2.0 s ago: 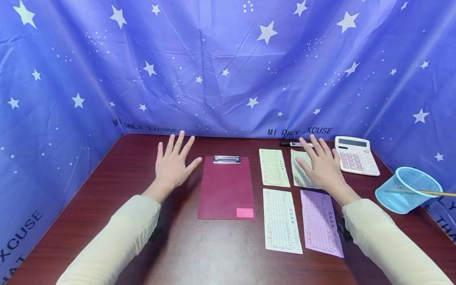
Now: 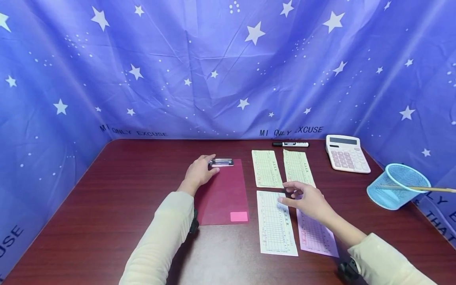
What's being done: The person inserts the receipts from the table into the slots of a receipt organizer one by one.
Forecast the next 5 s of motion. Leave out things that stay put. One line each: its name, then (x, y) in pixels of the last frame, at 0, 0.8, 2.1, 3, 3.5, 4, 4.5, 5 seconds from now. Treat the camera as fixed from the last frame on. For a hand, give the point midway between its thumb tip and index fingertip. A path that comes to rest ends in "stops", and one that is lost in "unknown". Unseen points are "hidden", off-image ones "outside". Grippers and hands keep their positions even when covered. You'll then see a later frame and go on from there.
dark red clipboard: (222, 192) (220, 198) (219, 201) stops
white receipt: (276, 222) (275, 224) (275, 220) (274, 218) (277, 214) (276, 218) (279, 198) (245, 201)
left hand: (219, 162) (213, 169) stops
right hand: (284, 194) (283, 208) (284, 214) (278, 205) (286, 210) (289, 217) (295, 195) (261, 194)

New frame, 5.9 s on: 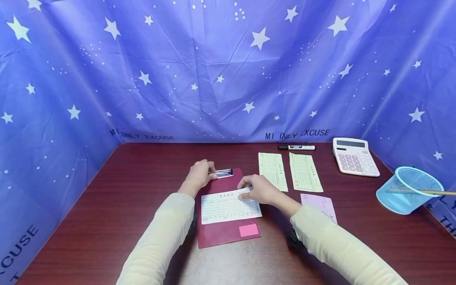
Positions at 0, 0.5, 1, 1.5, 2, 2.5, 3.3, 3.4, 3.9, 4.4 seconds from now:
white receipt: (230, 206) (227, 203) (227, 202) (221, 193) (219, 186) (220, 184) stops
right hand: (242, 195) (238, 191) (241, 199) (233, 190) (231, 184) (232, 180) (245, 176) (249, 176) (282, 175) (316, 187)

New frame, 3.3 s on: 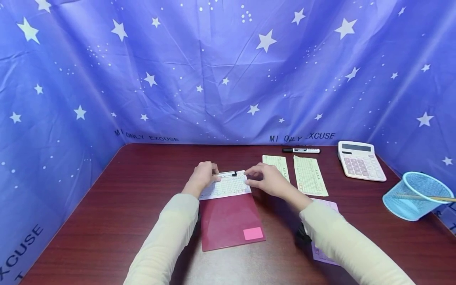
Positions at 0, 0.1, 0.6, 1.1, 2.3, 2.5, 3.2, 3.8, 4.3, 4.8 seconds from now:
pink receipt: (326, 226) (326, 226) (326, 226) (326, 226) (331, 234) (332, 234) (334, 235) (335, 234) (328, 230) (311, 215)
right hand: (249, 179) (254, 179) (287, 178) (321, 191) (335, 225) (337, 229) (336, 231) (342, 238) (337, 235) (318, 206)

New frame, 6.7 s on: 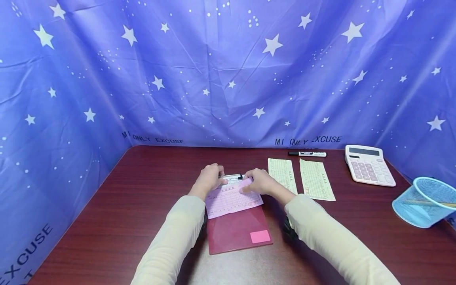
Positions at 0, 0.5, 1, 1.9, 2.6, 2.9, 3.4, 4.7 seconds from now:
pink receipt: (234, 198) (231, 197) (228, 193) (230, 187) (233, 187) stops
right hand: (246, 189) (245, 188) (246, 186) (247, 184) (249, 183) (254, 179) (277, 172) (292, 183)

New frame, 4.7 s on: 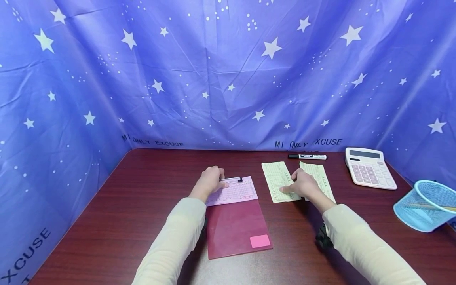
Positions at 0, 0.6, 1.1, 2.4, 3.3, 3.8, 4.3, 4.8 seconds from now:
pale yellow receipt: (280, 181) (281, 179) (282, 177) (249, 201) (233, 199) (231, 197) (229, 195) (230, 192)
right hand: (292, 186) (297, 186) (299, 185) (262, 190) (251, 189) (249, 189) (249, 186) (249, 185)

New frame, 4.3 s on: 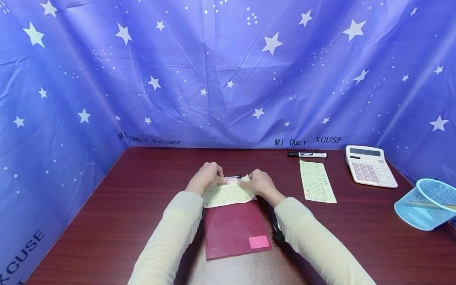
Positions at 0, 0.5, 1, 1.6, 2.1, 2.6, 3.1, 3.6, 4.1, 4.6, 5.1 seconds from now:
pale yellow receipt: (317, 181) (317, 181) (317, 181) (317, 181) (317, 181) (317, 181) (320, 183) (320, 183) (322, 183) (312, 177) (294, 181)
right hand: (248, 186) (249, 184) (249, 184) (264, 175) (293, 173) (328, 181) (334, 198) (332, 199) (336, 195) (331, 188) (313, 177)

